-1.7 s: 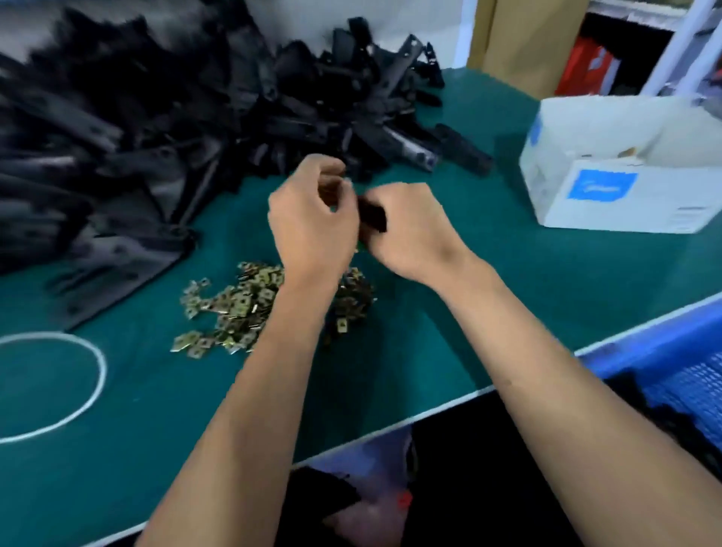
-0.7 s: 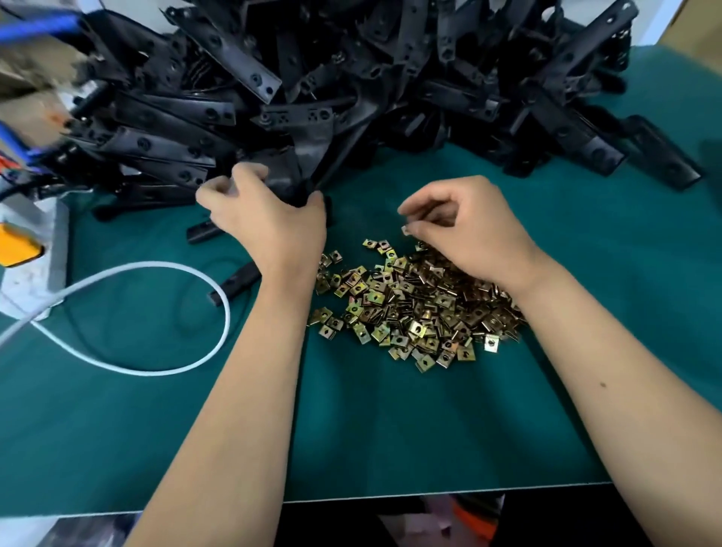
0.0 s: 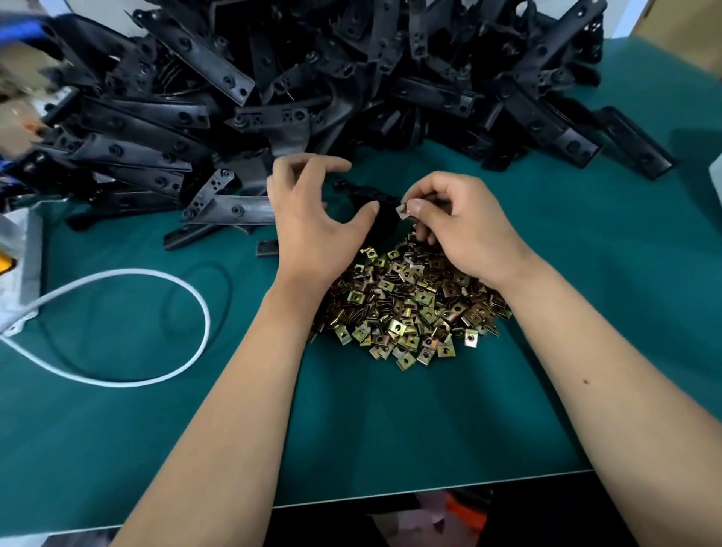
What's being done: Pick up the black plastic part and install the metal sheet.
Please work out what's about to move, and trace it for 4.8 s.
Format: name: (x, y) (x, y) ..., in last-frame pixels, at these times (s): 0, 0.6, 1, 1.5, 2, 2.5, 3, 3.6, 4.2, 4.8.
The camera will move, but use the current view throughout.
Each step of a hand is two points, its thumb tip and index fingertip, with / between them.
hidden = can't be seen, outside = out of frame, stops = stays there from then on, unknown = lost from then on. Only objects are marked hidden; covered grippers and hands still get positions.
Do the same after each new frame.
black plastic bracket: (359, 201) (367, 212) (365, 209) (367, 210) (373, 202) (380, 194) (384, 197) (379, 196) (382, 195) (287, 157)
brass metal clip: (403, 211) (416, 195) (400, 201) (417, 194) (416, 190) (404, 201) (407, 207) (405, 205) (399, 211) (309, 166)
left hand: (374, 204)/(348, 168) (387, 217)/(380, 216) (387, 207)/(392, 199) (396, 206)/(366, 185) (407, 230)/(364, 162) (407, 239)/(362, 149) (412, 240)/(372, 145) (411, 234)/(365, 143) (414, 241)/(370, 142) (335, 185)/(245, 122)
right hand: (412, 203)/(404, 208) (421, 188)/(412, 198) (402, 201)/(401, 202) (424, 196)/(416, 181) (422, 196)/(414, 190) (413, 208)/(409, 198) (410, 209)/(406, 202) (411, 209)/(408, 202) (400, 212)/(407, 192) (380, 241)/(357, 222)

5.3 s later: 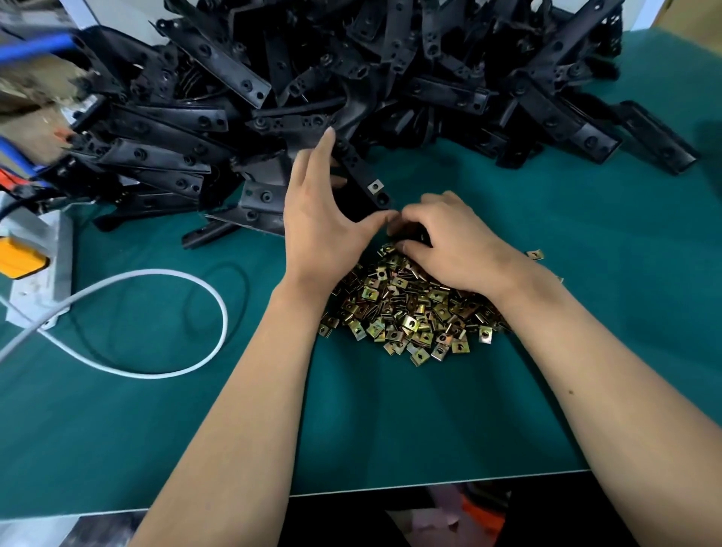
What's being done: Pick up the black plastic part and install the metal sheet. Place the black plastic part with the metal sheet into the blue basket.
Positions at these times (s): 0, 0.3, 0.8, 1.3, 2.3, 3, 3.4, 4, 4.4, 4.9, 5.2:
black plastic bracket: (355, 184) (350, 180) (389, 191) (405, 203) (409, 209) outside outside outside hidden hidden hidden
black plastic bracket: (250, 219) (250, 219) (250, 219) (250, 219) (250, 219) (250, 219) (250, 219) (250, 219) (250, 219) (284, 217) (286, 210)
brass metal clip: (376, 186) (369, 183) (407, 204) (423, 220) (431, 225) hidden hidden hidden hidden hidden hidden
brass metal clip: hidden (392, 243) (428, 185) (428, 180) (421, 190) hidden hidden hidden hidden hidden hidden
left hand: (395, 208)/(326, 134) (390, 204)/(318, 133) (422, 232)/(369, 138) (431, 253)/(401, 150) (440, 257)/(411, 152) outside outside outside outside (245, 206)/(195, 226) (245, 206)/(202, 202)
right hand: (394, 243)/(391, 230) (393, 242)/(387, 232) (433, 183)/(433, 173) (432, 181)/(433, 174) (424, 192)/(433, 176) outside outside outside outside (334, 256)/(352, 231) (301, 271)/(346, 235)

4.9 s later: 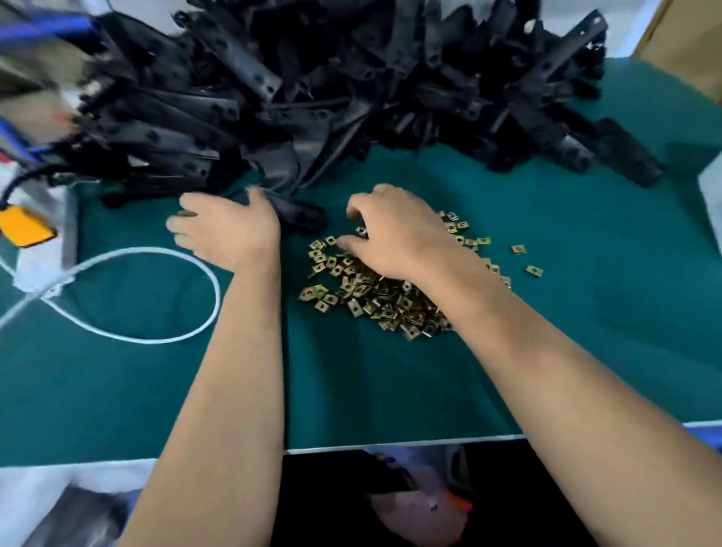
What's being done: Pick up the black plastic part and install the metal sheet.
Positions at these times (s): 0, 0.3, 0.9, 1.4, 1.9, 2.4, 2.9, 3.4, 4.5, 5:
black plastic bracket: (282, 209) (284, 202) (296, 178) (341, 202) (332, 201) (312, 166) (379, 216) (390, 200) (396, 199) (380, 192)
brass metal clip: hidden hidden (381, 240) (423, 200) (421, 185) (421, 183) (428, 186) (413, 187) (409, 189) (383, 179)
left hand: (251, 191)/(201, 207) (251, 190)/(210, 185) (266, 137)/(303, 149) (349, 182)/(358, 167) (316, 149)/(342, 157) (293, 116)/(298, 118) (374, 169)/(357, 195) (405, 198)/(390, 189) (413, 200)/(402, 183) (394, 189)/(382, 168)
right hand: (334, 240)/(351, 219) (301, 253)/(345, 223) (372, 229)/(370, 227) (430, 187)/(430, 180) (430, 194)/(416, 179) (426, 190)/(424, 187) (427, 189)/(442, 188) (417, 188)/(422, 181) (417, 180)/(415, 198) (414, 170)/(404, 185)

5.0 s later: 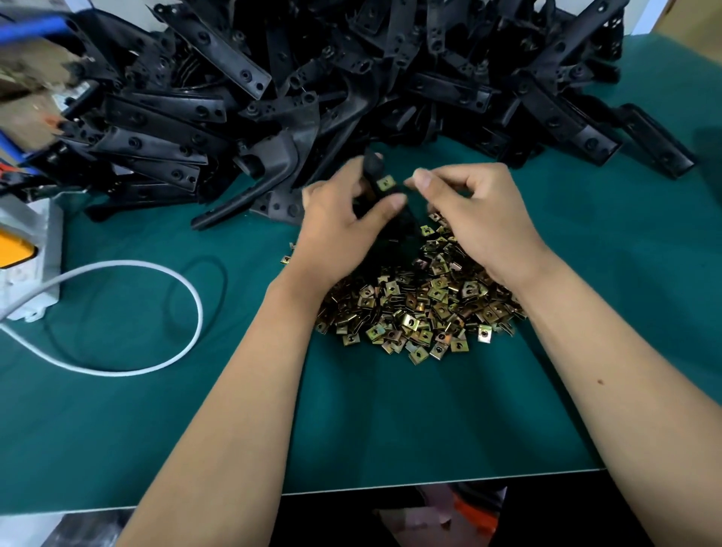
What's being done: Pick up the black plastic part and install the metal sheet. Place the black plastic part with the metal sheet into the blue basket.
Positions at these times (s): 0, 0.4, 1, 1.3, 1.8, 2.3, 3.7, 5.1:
black plastic bracket: (384, 192) (353, 188) (377, 202) (381, 203) (383, 203) (385, 204) outside hidden
brass metal clip: (386, 183) (349, 176) (373, 184) (375, 185) (380, 185) (386, 188) hidden hidden
brass metal clip: hidden hidden (405, 204) (403, 209) (405, 213) (399, 220) hidden hidden
left hand: (397, 194)/(384, 170) (362, 179)/(342, 188) (412, 242)/(356, 159) (414, 242)/(359, 157) (416, 244)/(361, 153) (418, 245)/(362, 155) outside outside
right hand: (420, 173)/(409, 189) (383, 236)/(390, 226) (409, 204)/(400, 191) (411, 203)/(405, 197) (409, 211)/(417, 188) (403, 219)/(412, 204) outside outside

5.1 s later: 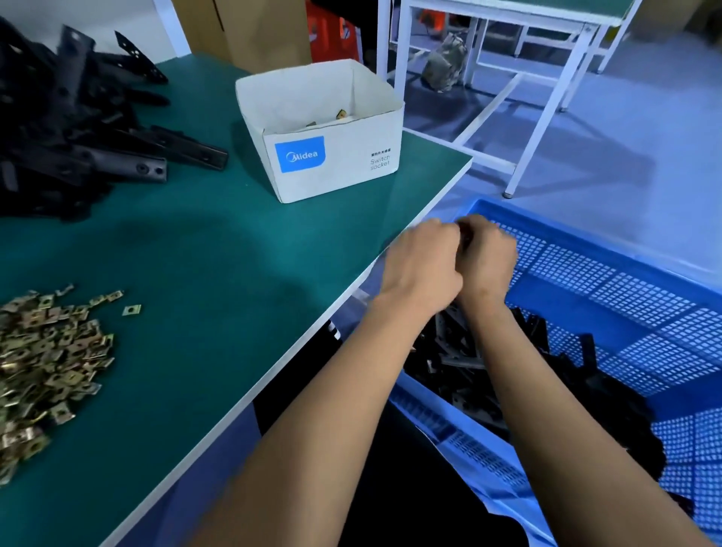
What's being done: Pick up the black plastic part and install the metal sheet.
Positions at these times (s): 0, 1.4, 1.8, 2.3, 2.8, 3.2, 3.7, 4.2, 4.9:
left hand: (437, 258)/(448, 247) outside outside outside outside outside outside outside outside
right hand: (462, 241)/(453, 238) outside outside outside outside outside outside outside outside

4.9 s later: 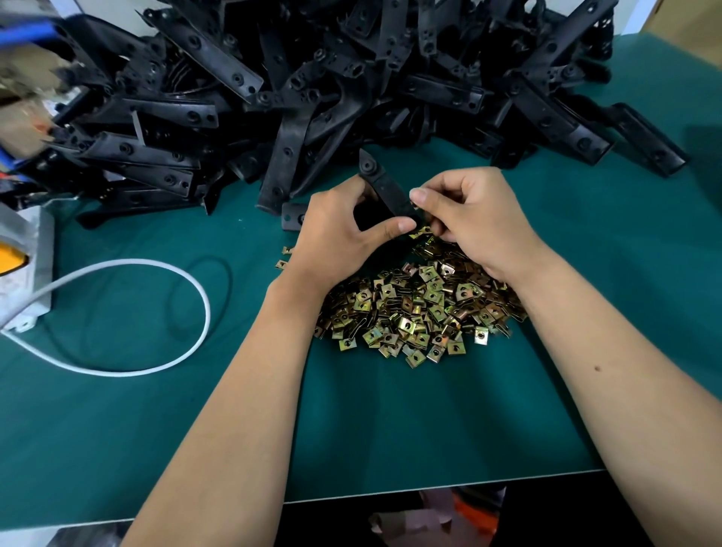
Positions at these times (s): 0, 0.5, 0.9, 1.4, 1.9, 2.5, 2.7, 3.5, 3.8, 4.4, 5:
black plastic bracket: (385, 193) (385, 191) (386, 192) (384, 191) (380, 192) (329, 171) (342, 183) (382, 206) (380, 197) (387, 199) (386, 200)
brass metal clip: (414, 203) (417, 201) (416, 201) (415, 202) (404, 210) (355, 175) (370, 188) (395, 221) (397, 222) (405, 226) (408, 230)
brass metal clip: hidden hidden hidden hidden hidden hidden hidden (407, 192) (401, 193) (402, 189) (393, 197)
left hand: (410, 220)/(387, 200) (411, 218)/(387, 202) (414, 218)/(385, 206) (411, 217)/(387, 202) (412, 219)/(384, 206) (358, 179)/(335, 184) (368, 187)/(351, 195) (375, 188)/(370, 163) (388, 206)/(367, 145) (397, 207)/(377, 142) (398, 213)/(379, 137)
right hand: (413, 190)/(412, 201) (417, 185)/(414, 198) (416, 184)/(414, 199) (413, 187)/(414, 202) (401, 191)/(406, 213) (385, 236)/(388, 225) (390, 223)/(394, 225) (418, 185)/(392, 186) (411, 186)/(400, 189) (410, 183)/(409, 175) (399, 190)/(406, 167)

